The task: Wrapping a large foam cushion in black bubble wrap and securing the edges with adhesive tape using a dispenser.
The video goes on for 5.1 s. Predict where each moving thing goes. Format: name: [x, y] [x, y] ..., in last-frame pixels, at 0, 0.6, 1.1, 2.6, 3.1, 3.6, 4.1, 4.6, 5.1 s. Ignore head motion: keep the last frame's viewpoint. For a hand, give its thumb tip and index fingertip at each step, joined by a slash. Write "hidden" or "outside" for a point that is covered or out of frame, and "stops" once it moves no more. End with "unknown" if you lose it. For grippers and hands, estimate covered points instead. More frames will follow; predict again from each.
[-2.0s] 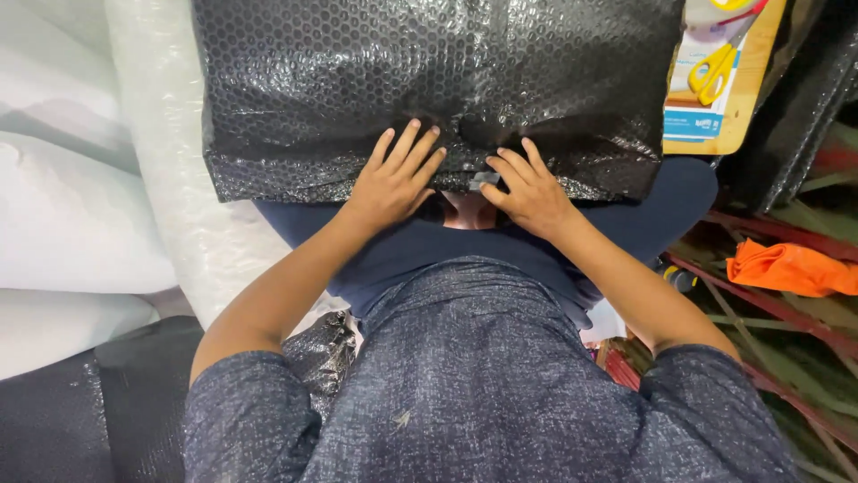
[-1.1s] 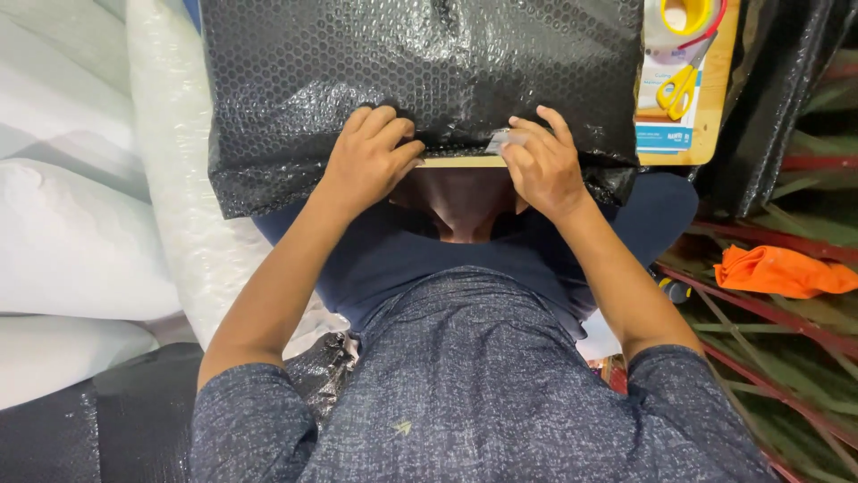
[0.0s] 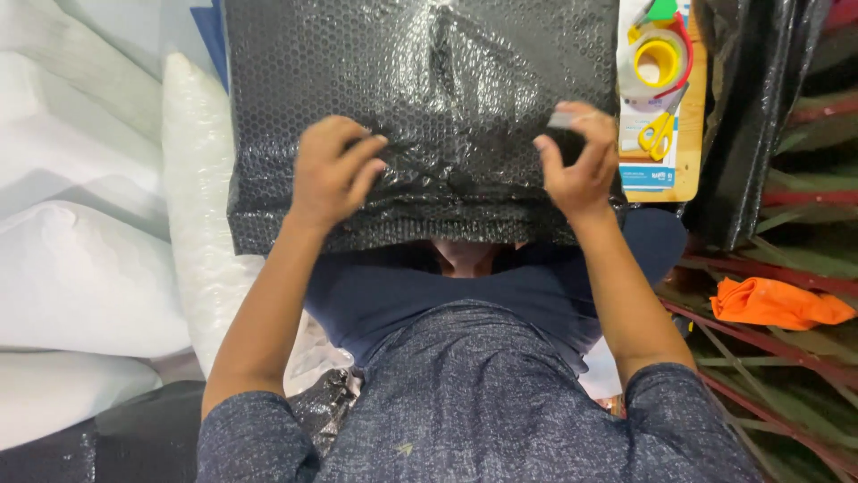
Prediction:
cushion in black bubble wrap: [426, 87] [410, 60] [413, 62] [394, 119] [406, 126] [410, 120] [400, 114] stops
piece of clear tape: [564, 119] outside outside [479, 65] [455, 209] [455, 228] [455, 221] [461, 180] [464, 150]
left hand: [384, 159]/[382, 137] outside outside [353, 109]/[341, 74] [402, 259]/[407, 219] [402, 234]/[419, 211] [412, 219]/[416, 209] [404, 188]/[404, 183] [402, 178]/[403, 171]
right hand: [534, 140]/[567, 123] outside outside [476, 81]/[485, 67] [450, 203]/[458, 210] [453, 230]/[449, 229] [454, 211]/[458, 218] [457, 175]/[465, 179] [460, 159]/[465, 143]

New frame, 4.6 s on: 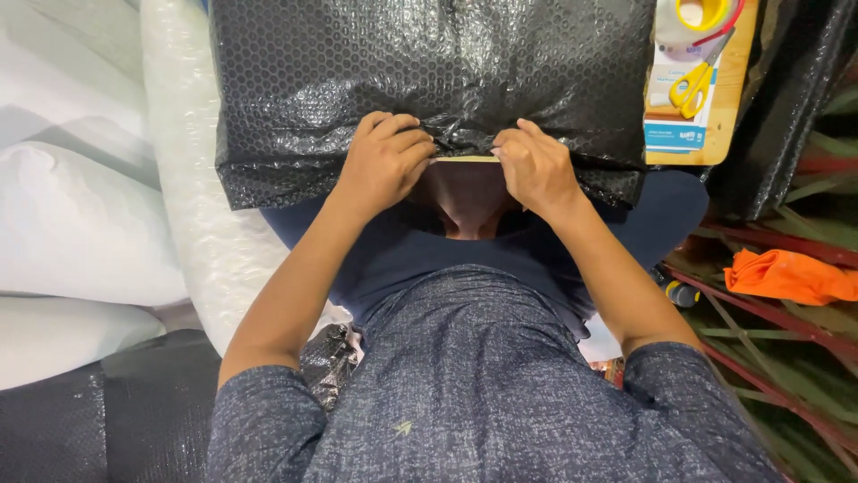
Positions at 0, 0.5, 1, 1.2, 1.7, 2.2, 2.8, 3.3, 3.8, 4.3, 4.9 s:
cushion in black bubble wrap: [434, 64] [432, 64] [426, 64] [428, 62] [427, 54] [425, 52] [416, 56] [411, 66] [410, 71] [409, 94] [409, 94]
piece of clear tape: [499, 149] [503, 113] [498, 104] [499, 111] [499, 97] [503, 83] [506, 74] [479, 138] [466, 162] [452, 201] [453, 221]
left hand: [432, 155]/[432, 150] [429, 143]/[430, 135] [430, 122]/[424, 129] [431, 119]/[425, 126] [430, 116]/[425, 119] [430, 120]/[428, 106] [426, 114]/[421, 114] [422, 111]/[418, 113] [425, 114]/[420, 117] [440, 188]/[443, 169] [445, 217]/[452, 222]
right hand: [494, 143]/[503, 148] [497, 123]/[506, 106] [494, 126]/[505, 100] [494, 127]/[503, 108] [481, 120]/[505, 99] [482, 110]/[511, 79] [486, 130]/[514, 73] [491, 138]/[493, 132] [474, 161]/[478, 162] [462, 193]/[464, 205] [460, 221]/[458, 226]

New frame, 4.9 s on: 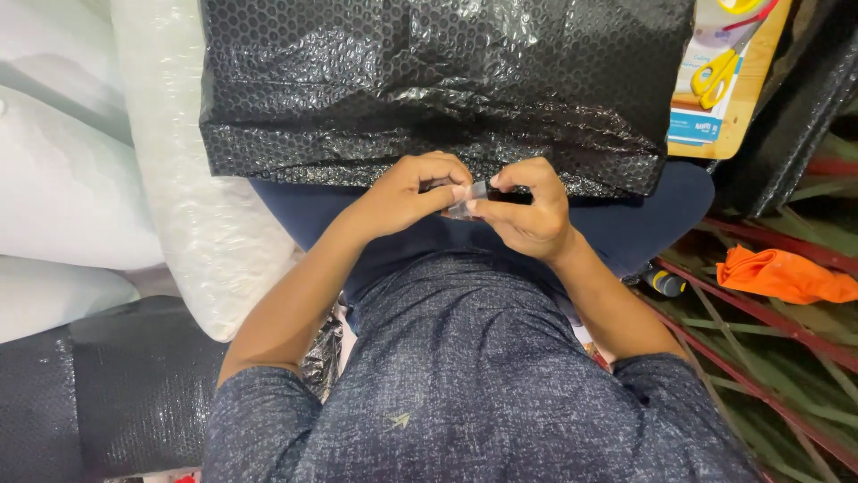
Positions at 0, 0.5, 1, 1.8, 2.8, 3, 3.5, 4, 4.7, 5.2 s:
cushion in black bubble wrap: [445, 60] [449, 63] [461, 49] [453, 27] [455, 25] [454, 29] [457, 23] [456, 17] stops
piece of clear tape: [468, 199] [532, 168] [508, 167] [514, 140] [519, 132] [516, 125] [520, 114] [520, 101] [531, 78] [544, 56]
left hand: [459, 194]/[466, 200] [435, 197]/[433, 165] [443, 159]/[442, 154] [417, 163]/[450, 139] [435, 145]/[436, 131] [428, 149]/[442, 119] [436, 122]/[440, 116] [448, 117]/[454, 101] [445, 94]/[442, 88] [441, 83]/[438, 79]
right hand: [477, 199]/[474, 205] [510, 186]/[536, 172] [513, 168]/[508, 171] [517, 142]/[514, 143] [514, 133]/[519, 131] [518, 128]/[522, 126] [522, 121]/[530, 118] [517, 112]/[527, 98] [528, 95]/[541, 81] [524, 100]/[557, 57]

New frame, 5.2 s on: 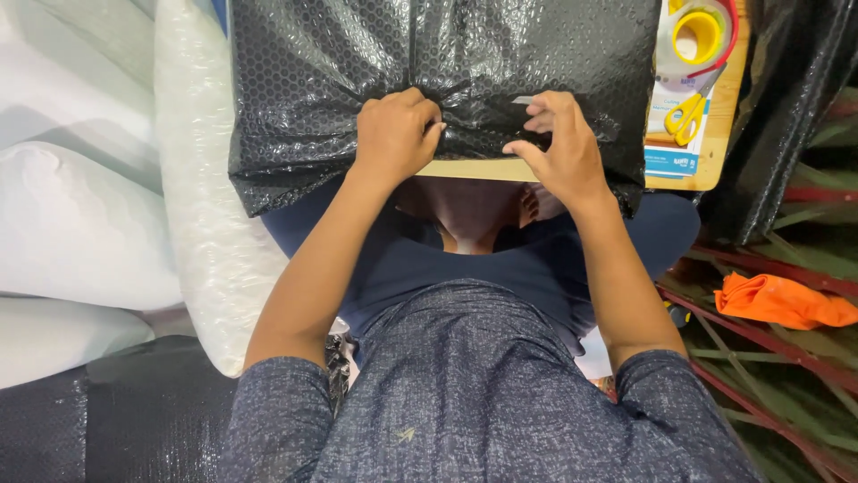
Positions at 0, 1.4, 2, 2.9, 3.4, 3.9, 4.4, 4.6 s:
cushion in black bubble wrap: [442, 67] [432, 67] [432, 63] [436, 60] [437, 51] [441, 36] stops
piece of clear tape: [526, 101] [450, 118] [453, 113] [461, 112] [465, 119] [454, 114] hidden hidden
left hand: [435, 125]/[432, 122] [433, 121]/[427, 121] [449, 126]/[431, 114] [445, 117]/[429, 100] [446, 111]/[428, 97] [447, 109]/[432, 102] [448, 149]/[455, 148] [471, 212]/[481, 206]
right hand: [510, 139]/[536, 101] [464, 126]/[473, 117] [464, 118]/[478, 113] [471, 113]/[504, 120] [474, 149]/[478, 128] [450, 165]/[454, 125] [455, 189]/[502, 155] [463, 205]/[502, 159]

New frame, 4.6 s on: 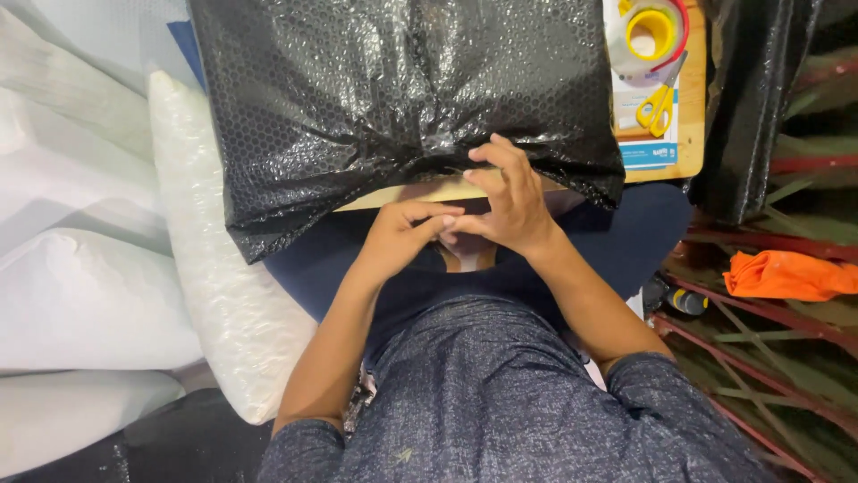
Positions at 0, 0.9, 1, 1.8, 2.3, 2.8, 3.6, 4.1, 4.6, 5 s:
cushion in black bubble wrap: [405, 83] [405, 83] [405, 83] [391, 55] [378, 54] [399, 30] outside [373, 119] stops
tape dispenser with clear tape roll: [649, 35] [649, 35] [649, 35] [649, 35] [649, 35] [649, 35] [640, 34] [647, 69] [528, 163] [478, 196]
left hand: [450, 223]/[459, 216] [462, 226]/[465, 223] [444, 210]/[456, 204] [509, 181]/[505, 125] [472, 172]/[475, 149] [554, 154]/[556, 116] [571, 183]/[573, 134] [504, 127]/[521, 125] [445, 167]/[456, 181] [441, 170]/[445, 132]
right hand: [440, 217]/[467, 169] [510, 238]/[509, 242] [564, 216]/[559, 223] [590, 136]/[589, 134] [554, 125]/[555, 129] [538, 139]/[542, 144] [660, 39]/[671, 14] [640, 73]/[656, 66] [524, 170]/[539, 154] [483, 205]/[492, 184]

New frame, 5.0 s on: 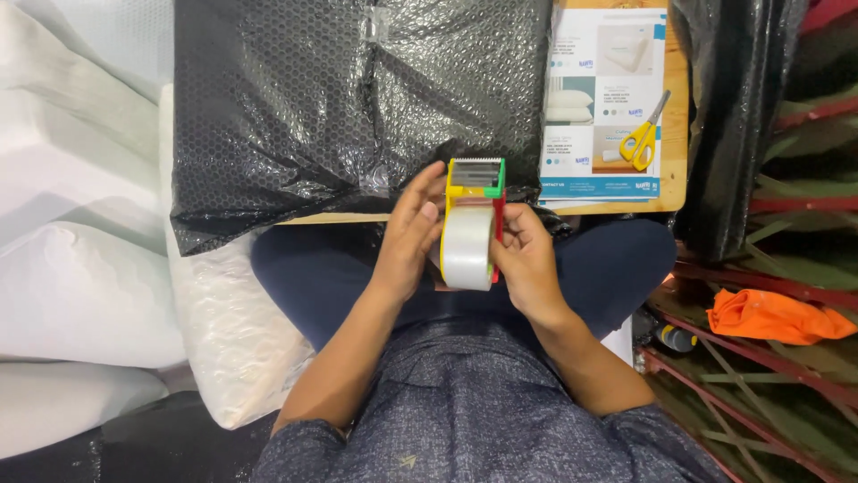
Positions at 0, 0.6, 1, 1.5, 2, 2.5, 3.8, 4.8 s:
tape dispenser with clear tape roll: [471, 228] [456, 267] [450, 275] [449, 282] [446, 285] [448, 282] [445, 280] [448, 266]
left hand: [435, 204]/[442, 164] [449, 235]/[457, 208] [445, 248]/[457, 220] [446, 249]/[456, 230] [448, 257]/[459, 235] [449, 258]/[456, 238] [453, 269]/[454, 248] [459, 269]/[451, 243]
right hand: [475, 236]/[486, 215] [482, 242]/[496, 211] [476, 242]/[480, 242] [472, 243]/[481, 247] [477, 244]/[483, 249] [476, 245]/[479, 248] [465, 247]/[465, 251] [460, 257]/[458, 253]

